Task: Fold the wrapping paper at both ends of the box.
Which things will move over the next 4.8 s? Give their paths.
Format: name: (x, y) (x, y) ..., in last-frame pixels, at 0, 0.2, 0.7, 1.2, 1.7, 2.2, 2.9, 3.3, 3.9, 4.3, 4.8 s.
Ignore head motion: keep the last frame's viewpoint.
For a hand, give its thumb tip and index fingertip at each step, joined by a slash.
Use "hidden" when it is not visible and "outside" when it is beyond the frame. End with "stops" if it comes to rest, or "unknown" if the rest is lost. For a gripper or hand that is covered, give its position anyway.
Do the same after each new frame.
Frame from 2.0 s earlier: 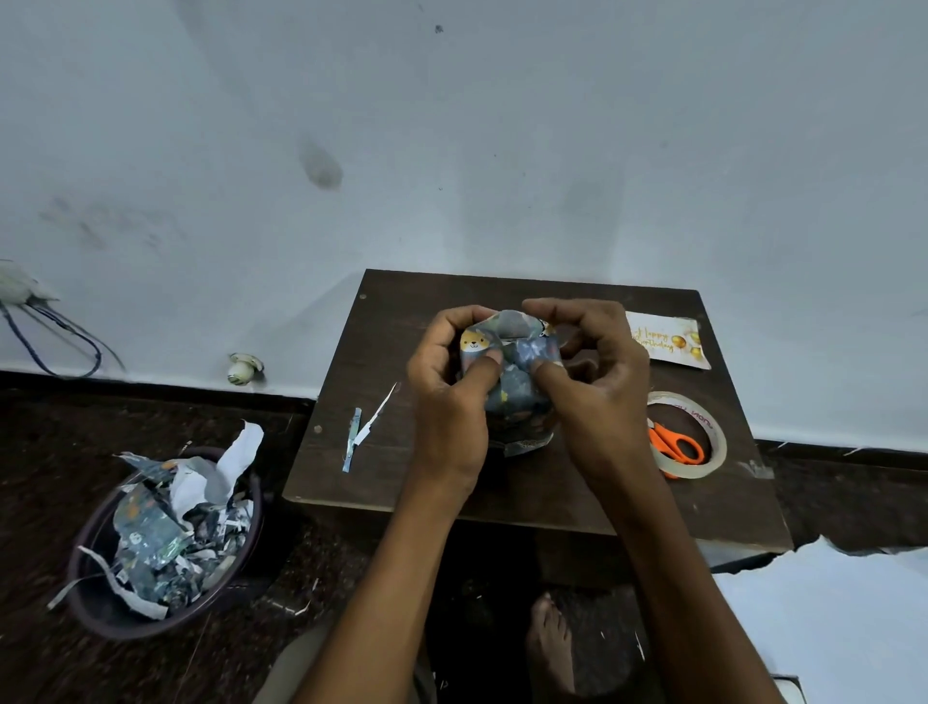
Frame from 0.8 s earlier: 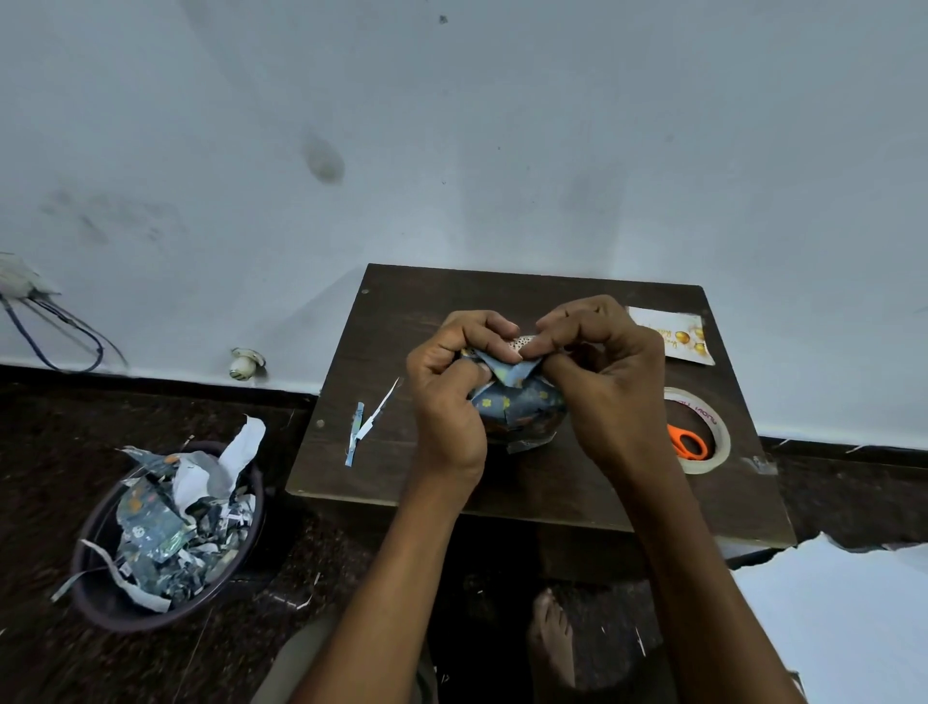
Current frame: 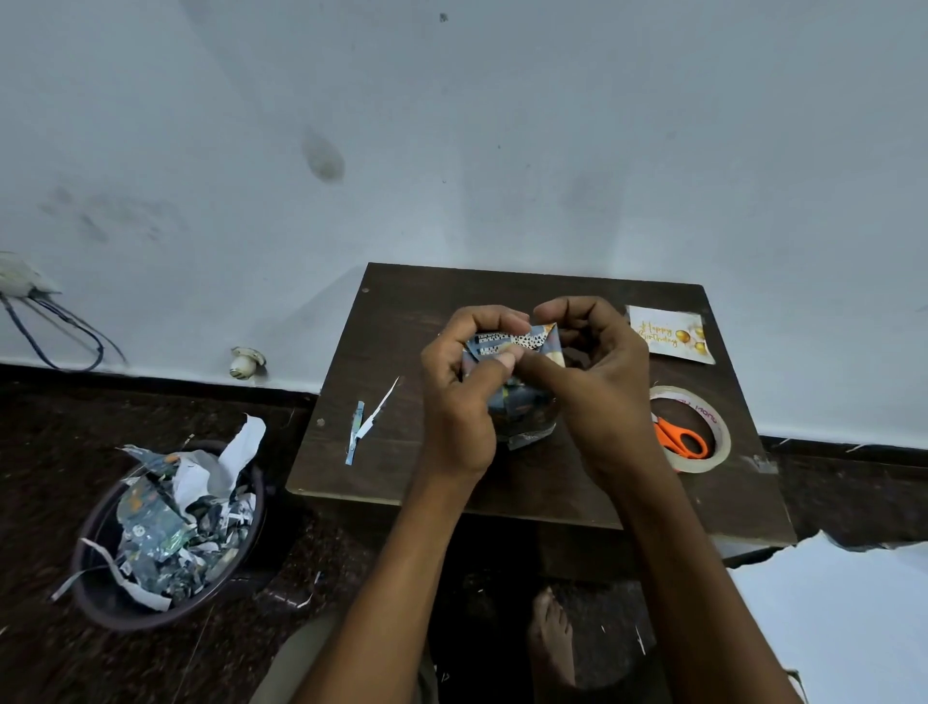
box wrapped in blue animal-print paper: (519, 380) (493, 375) (455, 351) (469, 353) (480, 355) (482, 355) (495, 352) (511, 355) (541, 352) (540, 354) (510, 354)
left hand: (501, 354)/(515, 332) (468, 358)/(485, 330) (370, 349)/(374, 321) (383, 358)/(388, 324) (400, 348)/(399, 326) (402, 343)/(398, 323) (462, 343)/(468, 285) (476, 341)/(482, 278) (491, 341)/(459, 271) (499, 344)/(455, 268) (457, 332)/(403, 270)
right hand: (508, 355)/(537, 320) (537, 364)/(538, 310) (492, 376)/(523, 349) (521, 359)/(532, 336) (520, 354)/(541, 348) (529, 354)/(546, 357) (549, 343)/(523, 345) (559, 321)/(529, 328) (557, 353)/(564, 343) (556, 352)/(563, 344) (595, 346)/(594, 348)

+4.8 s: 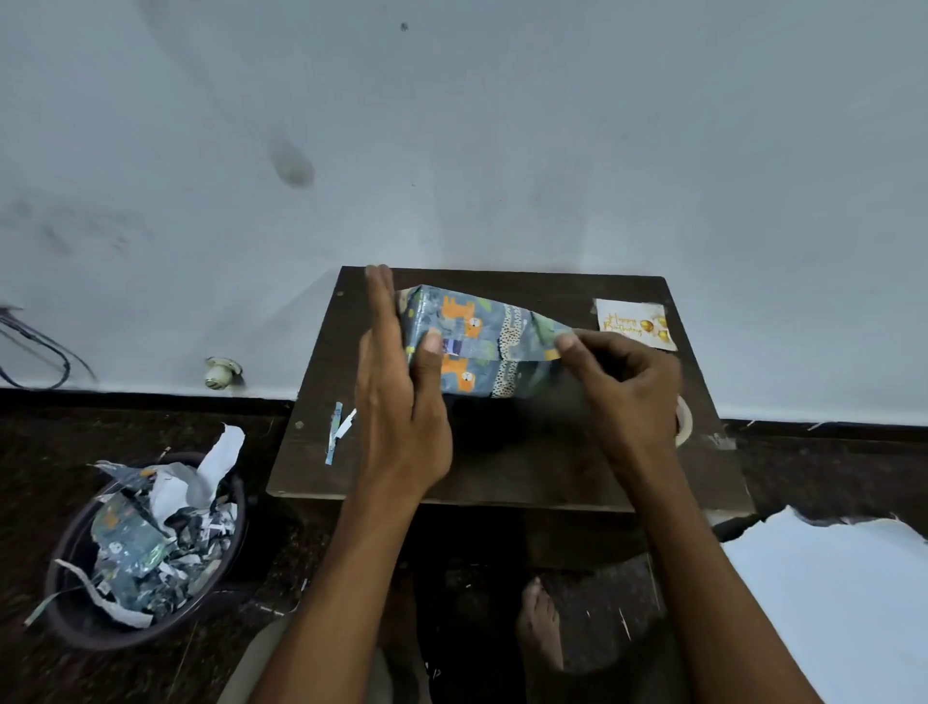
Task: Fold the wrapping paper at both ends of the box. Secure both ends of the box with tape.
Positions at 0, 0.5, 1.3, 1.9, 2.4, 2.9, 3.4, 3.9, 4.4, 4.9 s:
box wrapped in blue animal-print paper: (478, 345) (508, 352) (562, 362) (528, 406) (471, 404) (475, 410) stops
roll of clear tape: (679, 421) (679, 421) (679, 421) (679, 421) (679, 421) (679, 421) (655, 410) (686, 409) (657, 456) (565, 567)
left hand: (429, 328)/(374, 270) (454, 334)/(408, 271) (507, 337)/(471, 276) (471, 358)/(477, 345) (408, 370)/(395, 344) (461, 351)/(432, 301) (646, 465)/(665, 440) (668, 425)/(672, 424) (683, 437)/(659, 461) (620, 483)/(605, 453)
right hand: (562, 337)/(561, 339) (764, 418)/(764, 415) (730, 432)/(739, 443) (726, 438)/(732, 449) (730, 434)/(735, 450) (732, 433)/(731, 443) (743, 434)/(740, 448) (770, 412)/(779, 426) (695, 423)/(699, 432) (622, 427)/(636, 439)

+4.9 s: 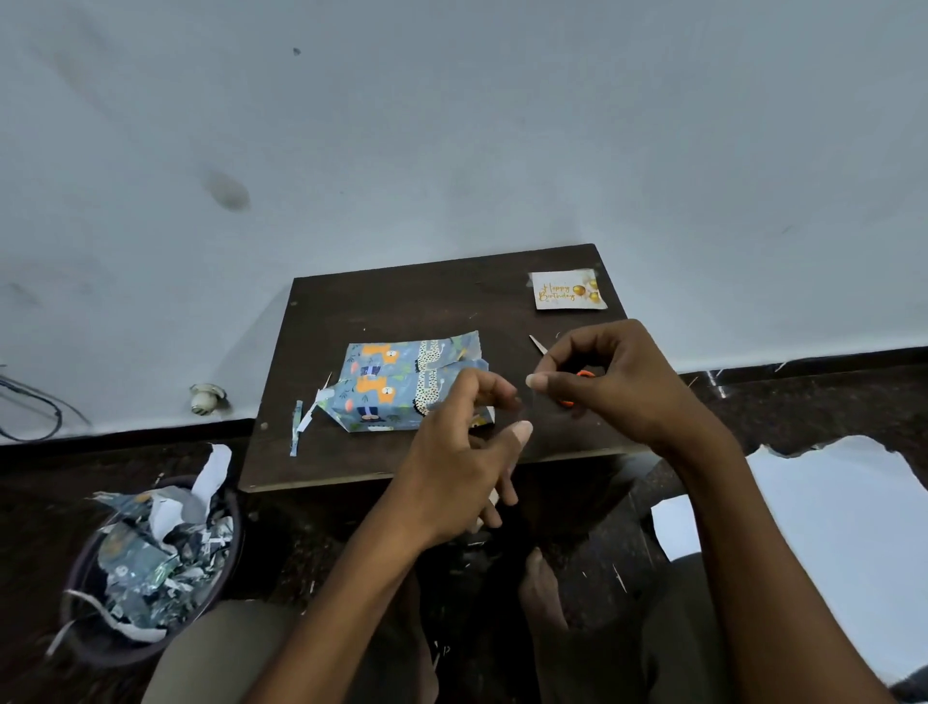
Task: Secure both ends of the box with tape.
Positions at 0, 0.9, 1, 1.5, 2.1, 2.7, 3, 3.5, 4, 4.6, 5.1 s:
roll of clear tape: (484, 501) (486, 474) (487, 474) (482, 467) (473, 460) (470, 456) (471, 457) (472, 465) (472, 470) (473, 462) (472, 452)
orange-handled scissors: (563, 370) (563, 370) (559, 371) (558, 389) (558, 421) (548, 407) (547, 424) (522, 441) (531, 441) (543, 435) (524, 448)
left hand: (527, 423)/(513, 400) (498, 428)/(533, 401) (498, 429)/(536, 399) (494, 424)/(531, 384) (483, 415)/(518, 376) (474, 414)/(502, 355) (475, 413)/(504, 352) (483, 421)/(521, 366) (483, 430)/(523, 370) (485, 420)/(515, 352) (482, 411)/(507, 338)
right hand: (529, 376)/(542, 385) (573, 364)/(574, 363) (569, 378)/(573, 381) (568, 412)/(582, 393) (568, 434)/(592, 416) (571, 430)/(565, 405) (572, 442)/(562, 421) (559, 448)/(546, 429) (572, 442)/(551, 427) (583, 440)/(565, 424) (568, 454)/(548, 438)

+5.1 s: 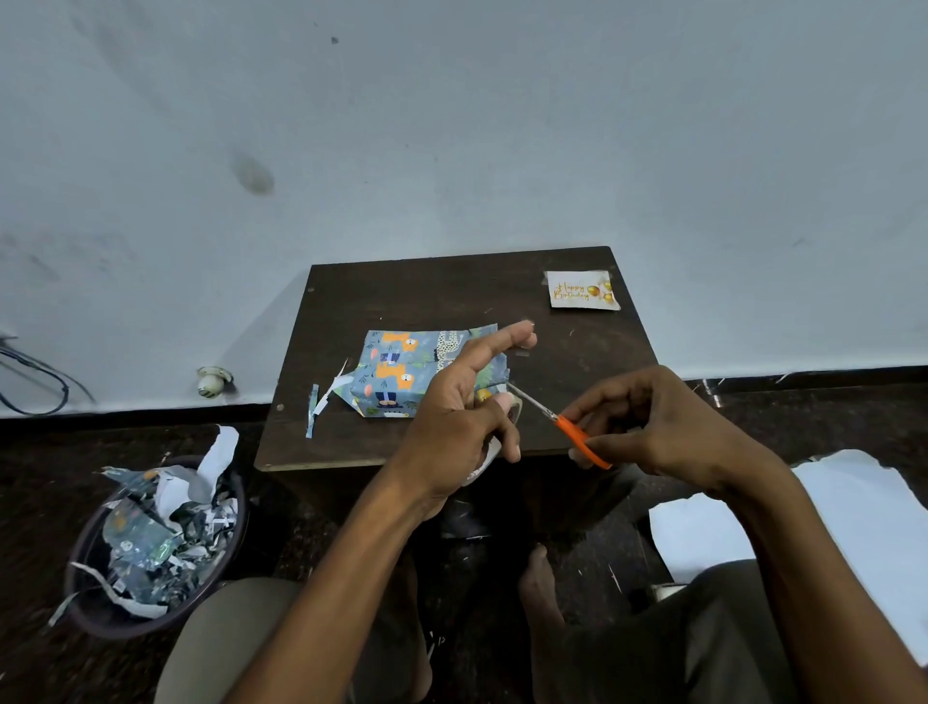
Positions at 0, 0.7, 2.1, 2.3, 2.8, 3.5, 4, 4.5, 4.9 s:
roll of clear tape: (490, 440) (489, 438) (553, 386) (576, 380) (561, 386) (543, 392) (552, 397) (561, 391) (560, 392)
orange-handled scissors: (566, 427) (568, 428) (621, 399) (633, 379) (672, 372) (678, 371) (664, 369) (668, 367) (671, 365)
small piece of clear tape: (528, 328) (530, 326) (602, 313) (622, 307) (638, 304) (599, 311) (588, 314) stops
left hand: (503, 400)/(531, 330) (504, 402)/(532, 330) (563, 402)/(615, 323) (577, 381)/(628, 313) (622, 401)/(647, 307) (608, 419)/(607, 315) (592, 421)/(601, 323) (582, 419)/(598, 316) (582, 418)/(598, 315)
right hand: (585, 446)/(566, 430) (583, 445)/(567, 429) (581, 420)/(583, 398) (592, 407)/(595, 382) (629, 398)/(619, 367) (650, 390)/(647, 374) (623, 382)/(622, 358) (599, 372)/(577, 357) (597, 377)/(588, 369)

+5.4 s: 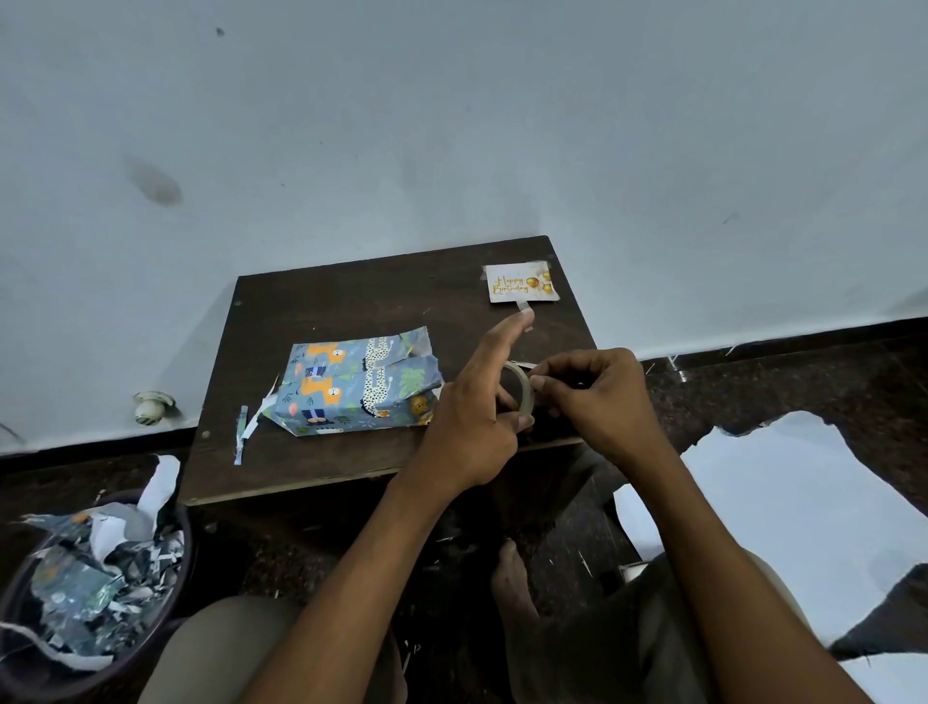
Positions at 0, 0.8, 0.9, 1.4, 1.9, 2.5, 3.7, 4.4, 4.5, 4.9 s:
roll of clear tape: (500, 396) (479, 387) (469, 386) (479, 390) (481, 390) (488, 388) (469, 396) stops
small piece of clear tape: (523, 308) (499, 309) (491, 306) (506, 309) (510, 307) (508, 307) (456, 355) (365, 384) (353, 387) (315, 367)
left hand: (522, 421)/(532, 312) (516, 407)/(511, 316) (508, 400)/(500, 310) (518, 412)/(511, 307) (510, 426)/(515, 307) (516, 426)/(515, 304) (460, 383)/(433, 338) (373, 399)/(333, 365) (358, 401)/(316, 370) (300, 391)/(264, 379)
right hand: (538, 379)/(533, 375) (558, 391)/(556, 388) (570, 393)/(568, 395) (532, 398)/(531, 379) (535, 400)/(524, 397) (543, 403)/(531, 400) (471, 354)/(465, 355) (377, 380)/(384, 378) (362, 383)/(370, 380) (321, 365)/(324, 365)

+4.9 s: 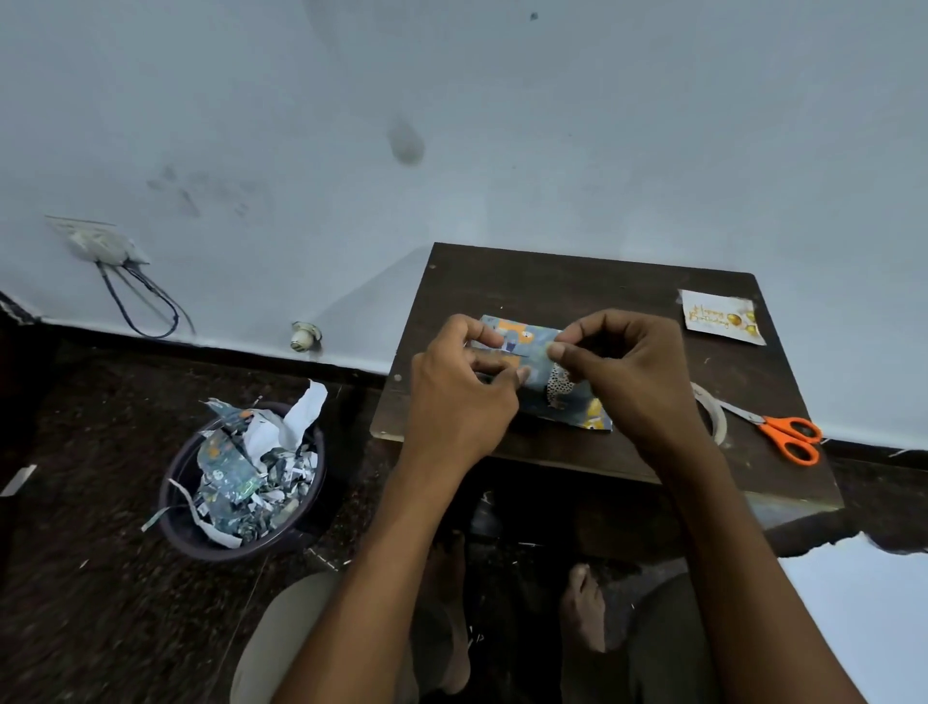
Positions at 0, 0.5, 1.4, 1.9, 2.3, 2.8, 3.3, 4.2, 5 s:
box wrapped in blue animal-print paper: (534, 372) (528, 374) (551, 365) (564, 357) (571, 359) (590, 370) (600, 377) stops
small piece of clear tape: (547, 348) (491, 304) (564, 303) (598, 273) (598, 277) (587, 300) (589, 323) hidden hidden
left hand: (522, 366)/(500, 346) (481, 362)/(426, 370) (537, 341)/(499, 335) (552, 346)/(531, 288) (564, 357)/(515, 287) (584, 371)/(566, 324) (591, 377)/(573, 324) (593, 381)/(572, 342) (596, 382)/(580, 337)
right hand: (551, 347)/(559, 349) (494, 315)/(503, 294) (564, 311)/(581, 296) (593, 290)/(617, 267) (606, 285)/(614, 268) (595, 302)/(598, 294) (596, 323)/(607, 315) (593, 330)/(613, 315) (599, 327)/(626, 313)

